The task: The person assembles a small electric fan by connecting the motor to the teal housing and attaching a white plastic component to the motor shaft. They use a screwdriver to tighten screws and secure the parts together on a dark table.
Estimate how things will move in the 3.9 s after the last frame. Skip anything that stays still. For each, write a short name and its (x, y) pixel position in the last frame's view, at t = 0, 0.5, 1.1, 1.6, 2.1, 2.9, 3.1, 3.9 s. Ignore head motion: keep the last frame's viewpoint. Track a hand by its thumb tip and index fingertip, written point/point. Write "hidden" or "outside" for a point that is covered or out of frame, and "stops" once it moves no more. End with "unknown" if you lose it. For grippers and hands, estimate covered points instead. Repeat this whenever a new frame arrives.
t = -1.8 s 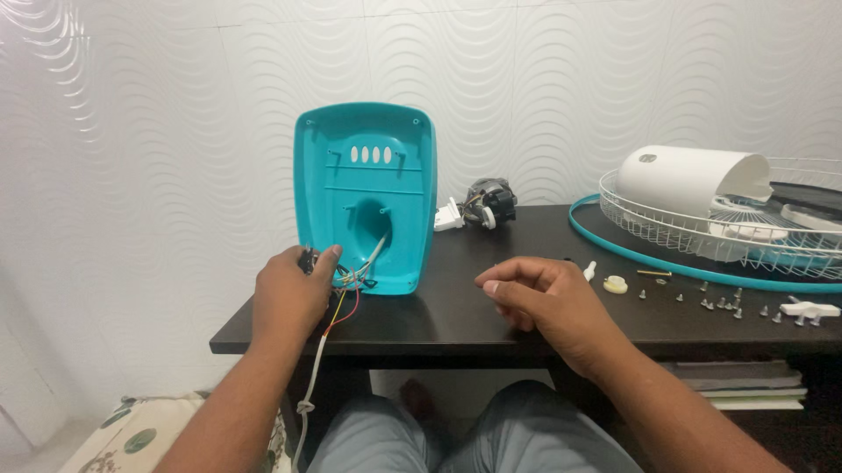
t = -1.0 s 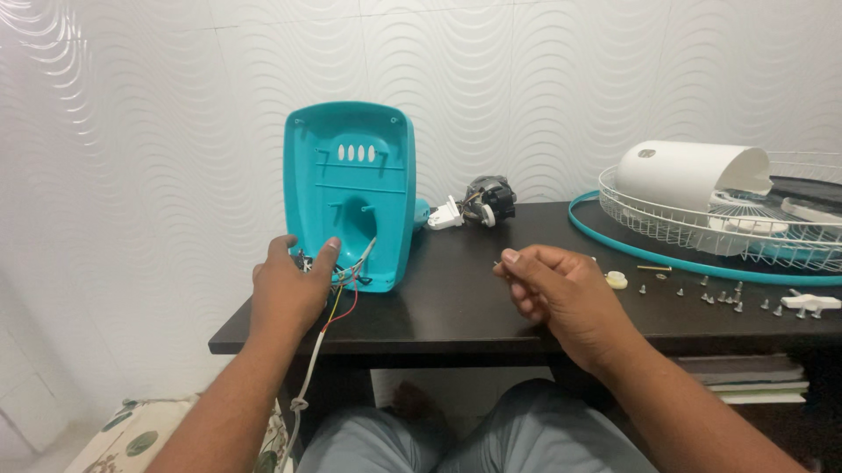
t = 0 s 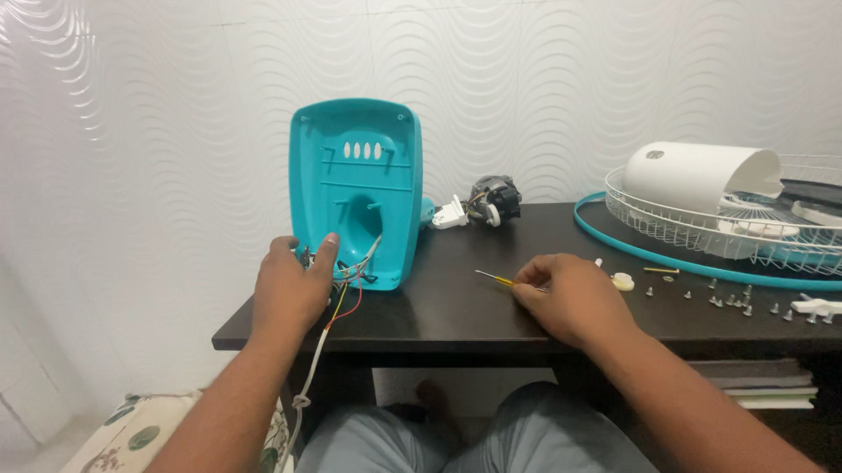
yellow screwdriver: (505, 281) (513, 293) (512, 296) (505, 305) (493, 312) (498, 300) (500, 297) (522, 282)
right hand: (517, 289)/(523, 281) (527, 283)/(521, 293) (513, 297)/(514, 302) (502, 309)/(502, 310) (487, 320)/(481, 311) (494, 307)/(487, 299) (491, 310)/(490, 308) (519, 292)/(516, 284)

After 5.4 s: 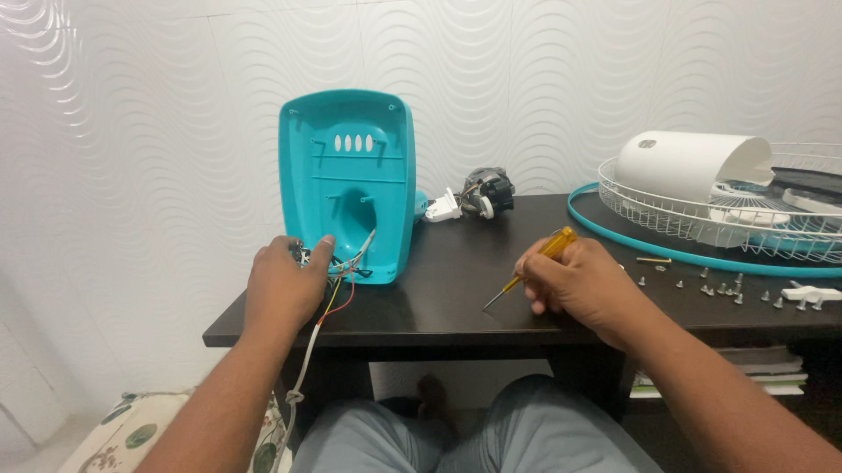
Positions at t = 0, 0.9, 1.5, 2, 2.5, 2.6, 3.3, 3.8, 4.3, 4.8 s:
yellow screwdriver: (530, 267) (533, 255) (545, 251) (541, 263) (535, 243) (543, 240) (543, 244) (541, 236) (532, 248) (522, 254)
left hand: (329, 240)/(292, 245) (327, 245)/(291, 245) (327, 245)/(293, 246) (323, 235)/(288, 245) (325, 236)/(290, 246) (324, 236)/(289, 245) (313, 241)/(291, 246) (308, 240)/(291, 244) stops
right hand: (526, 261)/(521, 279) (525, 254)/(523, 270) (537, 246)/(538, 262) (525, 276)/(510, 249) (520, 239)/(525, 257) (529, 231)/(526, 254) (537, 238)/(529, 259) (531, 237)/(537, 249) (511, 264)/(525, 236) (499, 261)/(522, 249)

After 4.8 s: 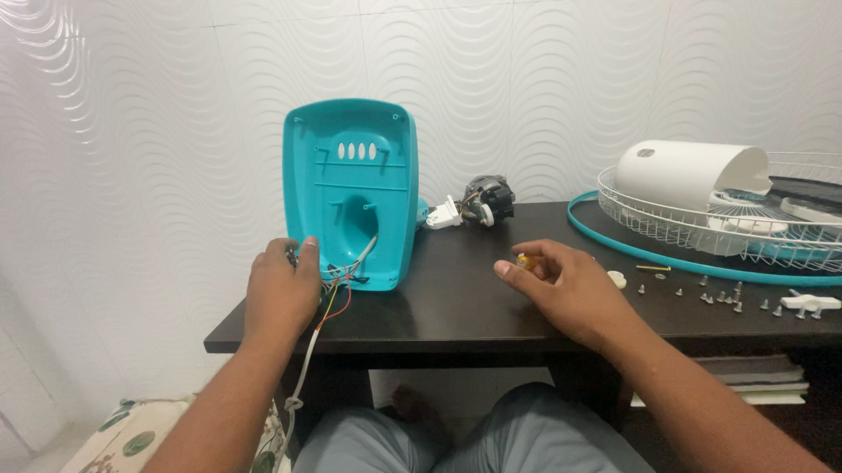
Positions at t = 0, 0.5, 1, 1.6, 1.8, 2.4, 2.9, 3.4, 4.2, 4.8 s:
yellow screwdriver: (524, 261) (538, 254) (522, 265) (548, 251) (539, 255) (530, 263) stops
push-button switch assembly with cord: (293, 260) (318, 287) stops
right hand: (501, 268)/(523, 257) (532, 257)/(533, 255) (544, 238)/(535, 259) (538, 259)/(538, 248) (524, 258)/(535, 247) (521, 254)/(528, 265) (514, 281)/(523, 264) (511, 267)/(521, 270) (513, 281)/(523, 265) (526, 281)/(529, 254)

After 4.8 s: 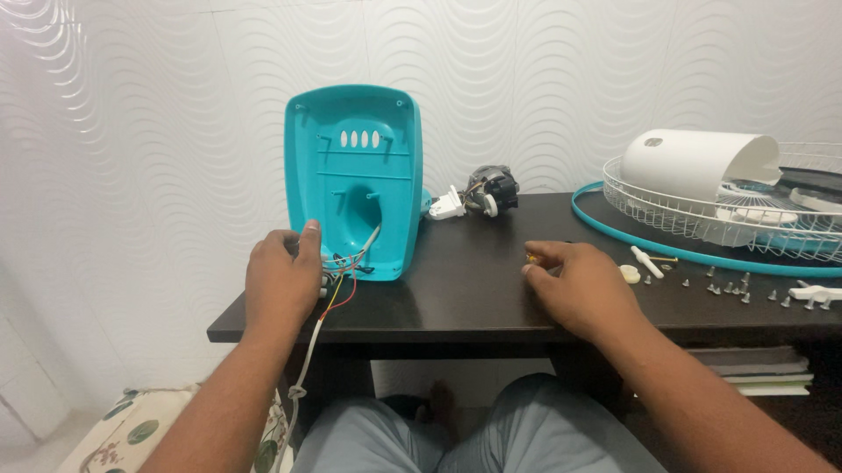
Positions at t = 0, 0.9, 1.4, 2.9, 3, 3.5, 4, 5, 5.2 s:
teal fan base housing: (354, 183) (354, 183) (354, 183) (354, 183) (354, 183) (339, 183) (347, 184) (328, 191) (327, 192)
yellow screwdriver: (533, 259) (536, 267) (541, 265) (558, 254) stops
push-button switch assembly with cord: (324, 280) (324, 279) (323, 279) (320, 274) (320, 276) (296, 257) (293, 257) (241, 298) (241, 298)
left hand: (313, 226)/(296, 243) (316, 227)/(297, 244) (319, 236)/(297, 244) (313, 226)/(289, 236) (313, 228)/(289, 240) (318, 239)/(288, 243) (319, 232)/(283, 231) (342, 254)/(331, 225) (331, 258)/(326, 232)
right hand: (528, 271)/(532, 244) (527, 279)/(532, 262) (536, 279)/(527, 264) (424, 272)/(430, 264) (425, 264)/(434, 261) (479, 239)/(483, 239) (487, 249)/(514, 229) (485, 240)/(526, 218) (485, 241)/(525, 219)

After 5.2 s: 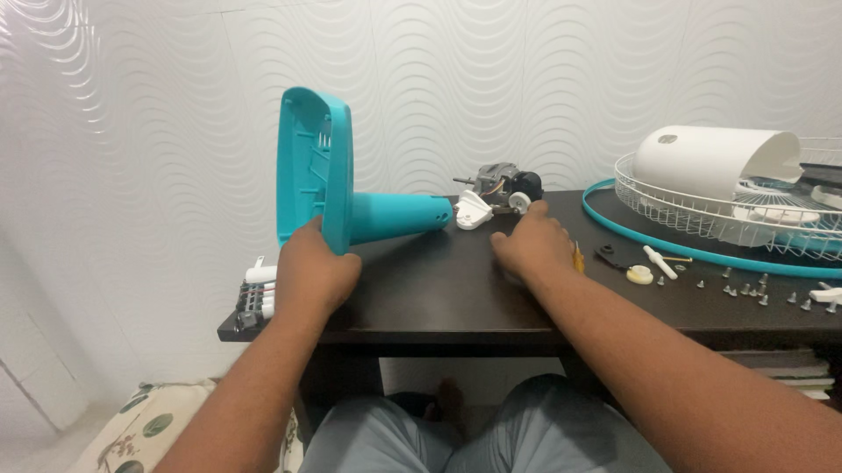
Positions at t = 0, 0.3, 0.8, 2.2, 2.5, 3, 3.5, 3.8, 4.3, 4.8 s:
metal fan motor: (507, 187) (507, 187) (507, 187) (507, 187) (499, 177) (503, 179) (512, 205) (510, 217) (496, 241) (487, 242)
push-button switch assembly with cord: (258, 294) (258, 294) (258, 294) (250, 276) (247, 269) (235, 274) (251, 282) (268, 279) (284, 260) (284, 260)
left hand: (342, 257)/(338, 230) (326, 261)/(330, 244) (345, 240)/(286, 194) (341, 254)/(310, 261) (342, 246)/(314, 255) (340, 249)/(318, 253) (341, 252)/(326, 252) (345, 244)/(325, 241) (349, 247)/(334, 237) (350, 237)/(295, 199)
right hand: (497, 239)/(538, 216) (499, 240)/(543, 214) (493, 240)/(526, 213) (483, 247)/(494, 249) (523, 195)/(530, 173) (519, 192)/(540, 161) (514, 198)/(525, 199) (500, 216)/(513, 218) (499, 188)/(518, 188) (503, 203)/(499, 205)

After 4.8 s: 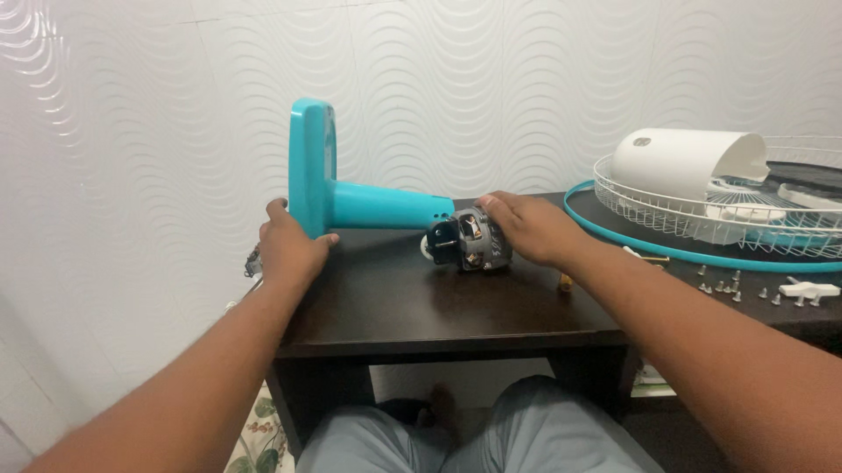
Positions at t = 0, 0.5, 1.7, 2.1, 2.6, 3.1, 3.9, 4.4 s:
white plastic gear pin: (633, 254) (633, 254) (633, 254) (633, 254) (633, 254) (633, 254) (632, 244) (561, 227)
left hand: (334, 240)/(277, 202) (318, 247)/(270, 205) (443, 292)/(440, 208) (445, 292)/(448, 214) (443, 289)/(440, 214) (446, 286)/(440, 213) (446, 290)/(428, 216) (410, 218)/(406, 237)
right hand: (486, 200)/(483, 203) (489, 207)/(478, 211) (482, 210)/(488, 205) (499, 227)/(505, 185) (609, 237)/(624, 241) (678, 246)/(678, 238) (632, 253)/(642, 248) (566, 214)/(559, 223)

